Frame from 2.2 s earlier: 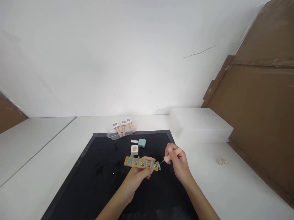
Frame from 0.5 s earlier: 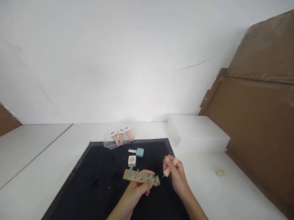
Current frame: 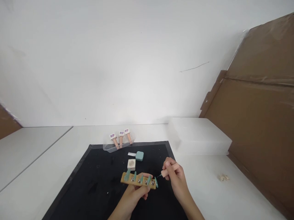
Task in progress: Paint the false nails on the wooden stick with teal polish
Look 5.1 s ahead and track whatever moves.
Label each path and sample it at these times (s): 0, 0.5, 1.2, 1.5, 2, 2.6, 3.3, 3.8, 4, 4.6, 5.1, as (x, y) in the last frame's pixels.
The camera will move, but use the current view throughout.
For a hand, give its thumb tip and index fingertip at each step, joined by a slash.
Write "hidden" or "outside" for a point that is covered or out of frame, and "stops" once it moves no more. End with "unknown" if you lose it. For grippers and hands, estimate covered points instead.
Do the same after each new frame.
right hand: (165, 161)/(165, 180) (163, 164)/(164, 183) (163, 163)/(163, 181) (165, 163)/(166, 184) (165, 162)/(166, 182) (169, 159)/(165, 173) (168, 158)/(165, 171) (168, 159)/(165, 173) (167, 159)/(165, 173) (163, 161)/(162, 179) (166, 160)/(167, 177)

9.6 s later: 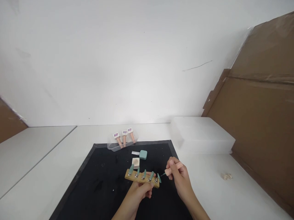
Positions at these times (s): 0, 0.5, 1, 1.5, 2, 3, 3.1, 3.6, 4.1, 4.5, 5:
wooden stick with teal false nails: (142, 178) (143, 179) (132, 168) (123, 169) (128, 170) stops
pink-handled nail polish brush: (173, 169) (176, 168) (174, 161) (150, 156) (150, 167) (150, 168) (150, 167) (150, 170) (152, 164) stops
left hand: (154, 182)/(155, 175) (156, 183)/(155, 176) (143, 174)/(144, 166) (129, 177)/(135, 170) (135, 178)/(139, 171) (133, 179)/(138, 172) (133, 180)/(138, 172) (133, 179)/(138, 172) (133, 180)/(139, 172) (136, 178)/(140, 171) (136, 179)/(140, 171)
right hand: (169, 160)/(169, 177) (175, 154)/(171, 167) (172, 156)/(171, 160) (149, 149)/(148, 157) (146, 157)/(149, 171) (145, 160)/(146, 177) (146, 159)/(146, 175) (144, 161)/(147, 175) (149, 156)/(148, 172) (150, 155)/(151, 171) (151, 155)/(154, 171)

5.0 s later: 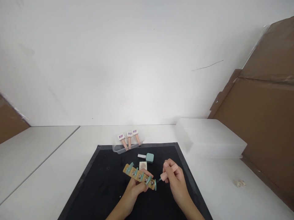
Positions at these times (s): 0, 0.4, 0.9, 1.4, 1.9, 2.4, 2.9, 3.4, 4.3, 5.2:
pink-handled nail polish brush: (169, 172) (170, 172) (169, 172) (169, 172) (169, 172) (169, 172) (169, 172) (168, 174) (167, 173) (166, 164)
left hand: (147, 187)/(152, 178) (148, 187)/(152, 178) (148, 186)/(152, 177) (149, 185)/(152, 177) (149, 185)/(152, 177) (149, 185)/(152, 177) (148, 186)/(152, 177) (148, 186)/(152, 177) (149, 187)/(153, 178) (144, 180)/(147, 172)
right hand: (164, 161)/(168, 180) (165, 162)/(167, 177) (165, 161)/(169, 178) (165, 161)/(168, 179) (164, 161)/(168, 178) (165, 161)/(168, 178) (165, 161)/(169, 178) (163, 163)/(168, 181) (161, 163)/(165, 181) (164, 161)/(158, 164)

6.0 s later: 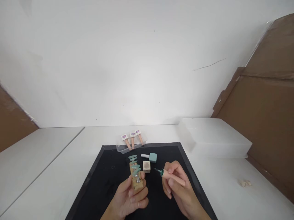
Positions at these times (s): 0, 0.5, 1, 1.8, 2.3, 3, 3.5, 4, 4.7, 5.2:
wooden stick with teal false nails: (136, 174) (144, 184) (148, 185) (152, 188) (150, 188) (150, 182) (149, 182) (149, 183) (150, 183) (142, 178)
pink-handled nail polish brush: (173, 177) (172, 193) (180, 219) (177, 212) (178, 201) (172, 191) (175, 191) (178, 186) (174, 194) (184, 177)
left hand: (133, 176)/(141, 179) (139, 182)/(151, 189) (142, 183)/(154, 192) (147, 188)/(159, 196) (146, 187)/(158, 196) (146, 179)/(157, 195) (145, 178)/(156, 189) (144, 181)/(155, 189) (145, 181)/(157, 188) (153, 179)/(156, 179)
right hand: (171, 178)/(170, 176) (168, 199)/(164, 193) (172, 215)/(173, 209) (169, 217)/(167, 199) (171, 204)/(168, 191) (171, 196)/(161, 185) (175, 196)/(165, 186) (177, 190)/(169, 182) (174, 199)/(165, 187) (184, 180)/(177, 174)

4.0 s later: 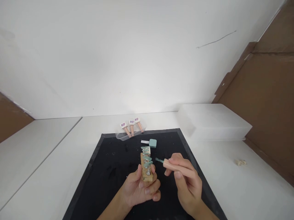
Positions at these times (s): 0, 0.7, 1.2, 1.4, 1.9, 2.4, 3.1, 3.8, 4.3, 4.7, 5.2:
wooden stick with teal false nails: (147, 166) (147, 167) (139, 162) (134, 162) (132, 159) (133, 162) (135, 164) (133, 162) (131, 161) (134, 158) (142, 159)
pink-handled nail polish brush: (177, 169) (173, 177) (184, 160) (183, 163) (178, 160) (172, 158) (169, 157) (168, 157) (168, 157) (169, 157) (175, 159)
left hand: (141, 165)/(153, 172) (143, 165)/(155, 171) (151, 163)/(154, 163) (147, 159)/(148, 151) (145, 155)/(145, 149) (146, 157)/(146, 150) (148, 158)/(147, 150) (147, 157)/(147, 149) (146, 155)/(145, 148) (147, 154)/(150, 155) (148, 159)/(154, 159)
right hand: (176, 173)/(168, 165) (173, 181)/(163, 171) (184, 162)/(177, 157) (181, 162)/(174, 163) (176, 158)/(169, 161) (167, 156)/(160, 154) (164, 156)/(159, 152) (163, 157)/(157, 155) (162, 156)/(157, 154) (164, 157)/(159, 154) (171, 159)/(162, 157)

